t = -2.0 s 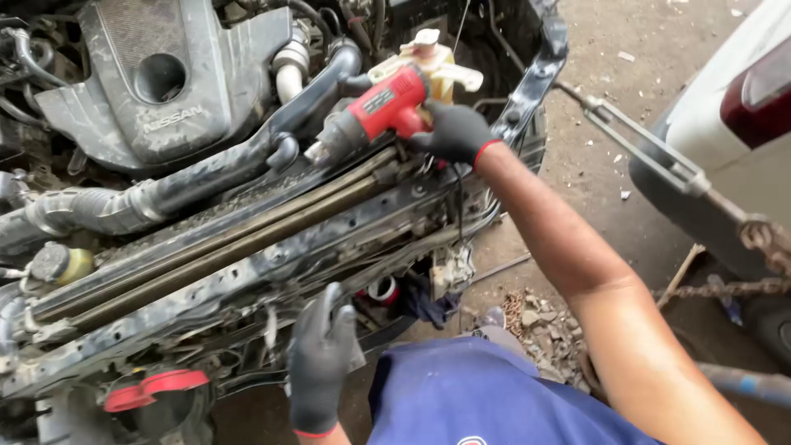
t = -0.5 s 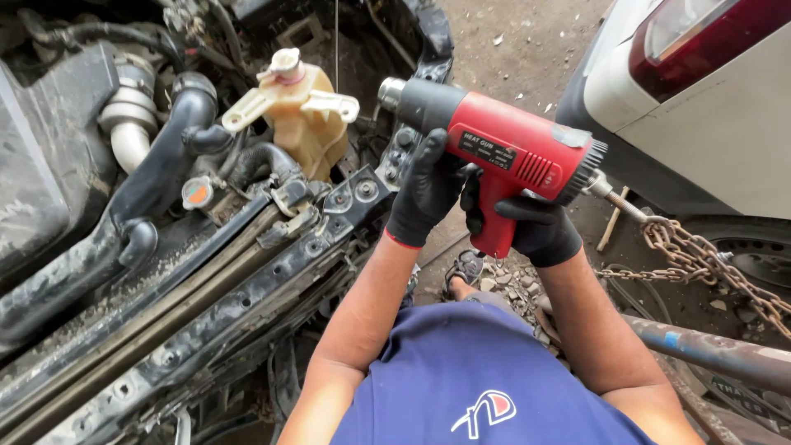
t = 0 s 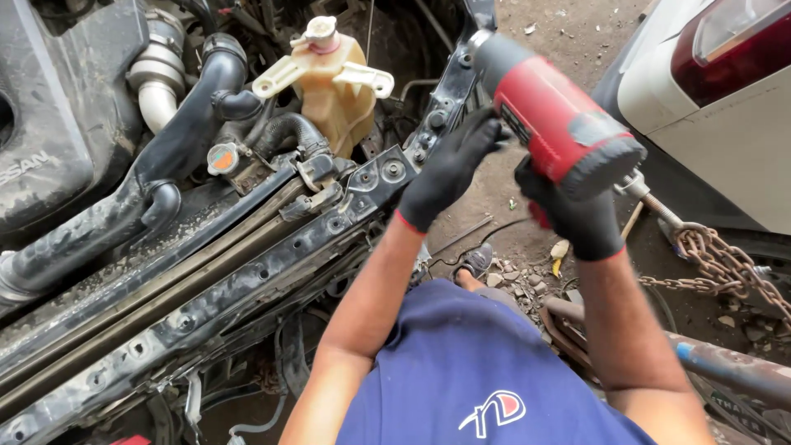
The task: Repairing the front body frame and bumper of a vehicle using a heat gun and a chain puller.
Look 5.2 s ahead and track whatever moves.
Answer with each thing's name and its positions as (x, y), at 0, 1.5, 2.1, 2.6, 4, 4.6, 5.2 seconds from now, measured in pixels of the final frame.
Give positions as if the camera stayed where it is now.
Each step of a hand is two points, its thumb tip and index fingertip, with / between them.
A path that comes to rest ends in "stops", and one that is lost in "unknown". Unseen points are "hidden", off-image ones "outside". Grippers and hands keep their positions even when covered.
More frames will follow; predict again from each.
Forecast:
red heat gun: (554, 121) (494, 67) (440, 88) (446, 86) (452, 91) (421, 88) (401, 90)
metal turnbuckle with hook and chain: (637, 188) (637, 188) (637, 188) (637, 188) (637, 188) (637, 188) (574, 133)
left hand: (490, 128)/(505, 106) (424, 162)/(405, 126) (424, 158)/(406, 124) (425, 158)/(409, 128) (457, 147)/(453, 118) (442, 124)/(437, 104) (433, 105)/(430, 87)
right hand: (522, 180)/(526, 165) (469, 103)/(482, 103) (437, 122)/(453, 94) (441, 122)/(459, 96) (453, 125)/(468, 101) (430, 132)/(440, 84) (587, 170)/(633, 129)

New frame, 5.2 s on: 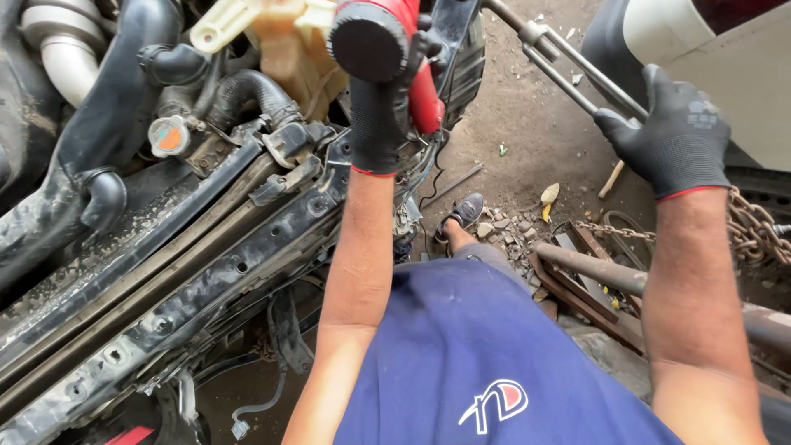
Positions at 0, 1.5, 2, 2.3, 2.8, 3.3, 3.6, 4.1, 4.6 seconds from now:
red heat gun: (381, 35) outside outside outside outside outside outside stops
flat rusty metal bar: hidden hidden hidden hidden (681, 82) (557, 173) (563, 143) (565, 114) (550, 111)
left hand: (421, 54)/(416, 28) (421, 66)/(400, 35) (416, 56)/(394, 32) (416, 26)/(409, 7) (413, 33)/(413, 18) (414, 31)/(412, 14) (419, 34)/(419, 16) stops

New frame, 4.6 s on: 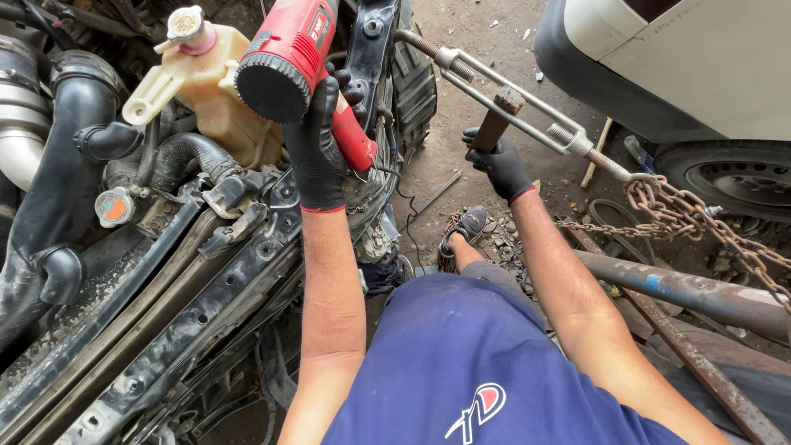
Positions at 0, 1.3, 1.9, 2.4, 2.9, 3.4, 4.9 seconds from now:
red heat gun: (290, 52) (300, 51) (300, 53) (298, 49) (296, 48) (298, 46) (272, 59)
metal turnbuckle with hook and chain: (512, 101) (509, 100) (505, 103) (501, 100) (492, 98) (497, 90) (457, 100)
flat rusty metal bar: (494, 124) (493, 107) (492, 114) (490, 116) (488, 118) (494, 111) (498, 118)
left hand: (329, 86)/(328, 68) (339, 90)/(336, 71) (341, 90)/(338, 71) (338, 89)/(335, 70) (336, 86)/(333, 69) (337, 87)/(333, 70) (309, 63)/(312, 45)
right hand: (472, 154)/(469, 135) (462, 132)/(463, 133) (458, 138)/(455, 142) (457, 140)/(453, 146) (457, 142)/(450, 151) (461, 139)/(458, 139) (472, 146)/(474, 135)

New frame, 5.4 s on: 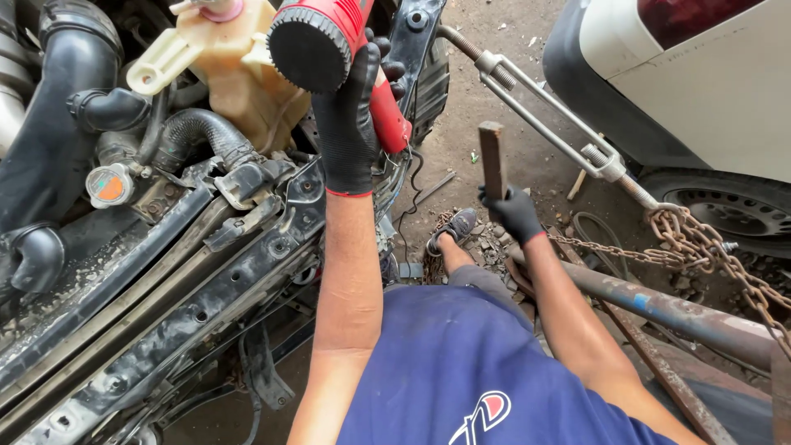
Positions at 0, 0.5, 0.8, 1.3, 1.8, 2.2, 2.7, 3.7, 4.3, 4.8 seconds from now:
red heat gun: (324, 35) (335, 32) (335, 25) (339, 31) (343, 32) (340, 31) (337, 28) (349, 27) stops
metal turnbuckle with hook and chain: (550, 116) (550, 116) (550, 116) (525, 126) (514, 157) (537, 148) (544, 146) (527, 152) (536, 145) (561, 159)
flat rusty metal bar: (493, 167) (610, 157) (631, 144) (564, 148) (551, 166) (534, 179) (519, 187) (555, 180) (579, 163) (617, 110)
left hand: (366, 56)/(368, 34) (379, 60)/(377, 38) (377, 67)/(375, 46) (382, 72)/(388, 57) (386, 70)/(388, 59) (380, 69)/(386, 51) (380, 66)/(386, 49) (388, 73)/(388, 55) stops
right hand: (484, 198)/(481, 188) (650, 228)/(662, 168) (690, 183)/(713, 148) (570, 199)/(603, 170) (524, 203)/(583, 164) (503, 221)/(564, 183) (492, 224)/(542, 183) (540, 192)/(561, 167) (550, 144)/(573, 138) (622, 94)/(635, 79)

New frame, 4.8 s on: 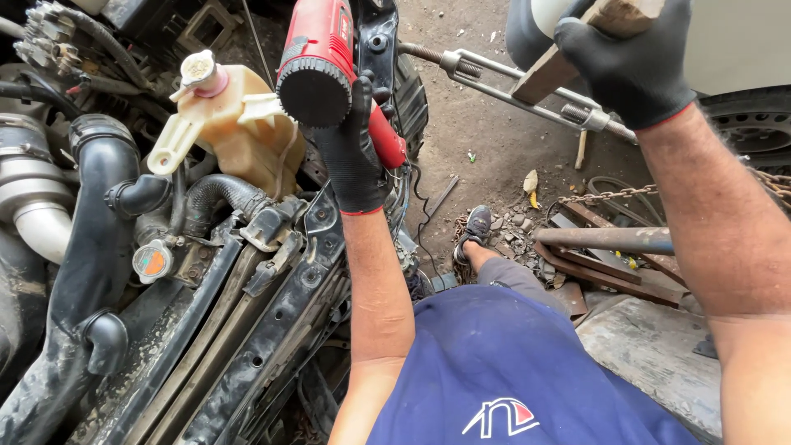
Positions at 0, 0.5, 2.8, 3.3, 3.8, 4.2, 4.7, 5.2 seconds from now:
red heat gun: (319, 59) (324, 55) (334, 52) (333, 64) (332, 68) (358, 88) (333, 77) (329, 83)
metal turnbuckle with hook and chain: (524, 91) hidden hidden hidden (539, 112) (490, 185) (496, 216) (514, 224)
flat rusty metal bar: (575, 52) hidden hidden hidden (561, 60) (539, 150) (518, 233) (505, 244)
left hand: (362, 88)/(361, 76) (367, 89)/(368, 81) (382, 97)/(370, 79) (383, 112)/(362, 94) (386, 125)/(378, 103) (381, 134)/(372, 111) (386, 137)/(364, 122) (380, 117)/(360, 99)

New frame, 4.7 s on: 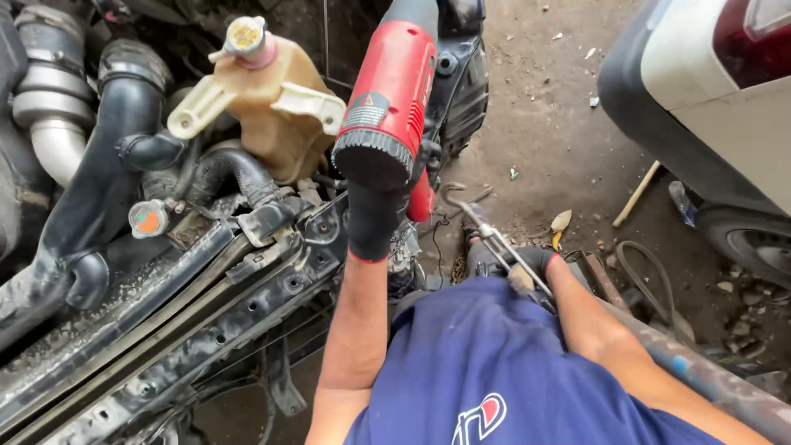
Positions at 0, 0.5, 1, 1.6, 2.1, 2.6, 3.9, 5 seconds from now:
red heat gun: (389, 93) (378, 113) (362, 127) (350, 143) (285, 292) (248, 287) (138, 261) (208, 334)
metal turnbuckle with hook and chain: (509, 257) (522, 273) (515, 285) (522, 283) (507, 316) (513, 330) (502, 325) (536, 309)
flat rusty metal bar: (524, 282) (506, 288) (488, 295) (497, 296) (487, 320) (483, 322) (471, 325) (508, 307)
left hand: (420, 174)/(404, 150) (417, 165)/(405, 137) (402, 174)/(396, 150) (388, 195)/(381, 176) (308, 344)/(277, 321) (267, 338)/(220, 313) (188, 278)/(113, 287) (250, 323)/(201, 324)
right hand: (509, 274)/(502, 272) (522, 279)/(515, 286) (515, 282)/(504, 287) (525, 289)/(517, 291) (514, 324)/(508, 329) (512, 329)/(515, 338) (506, 328)/(505, 332) (542, 313)/(536, 315)

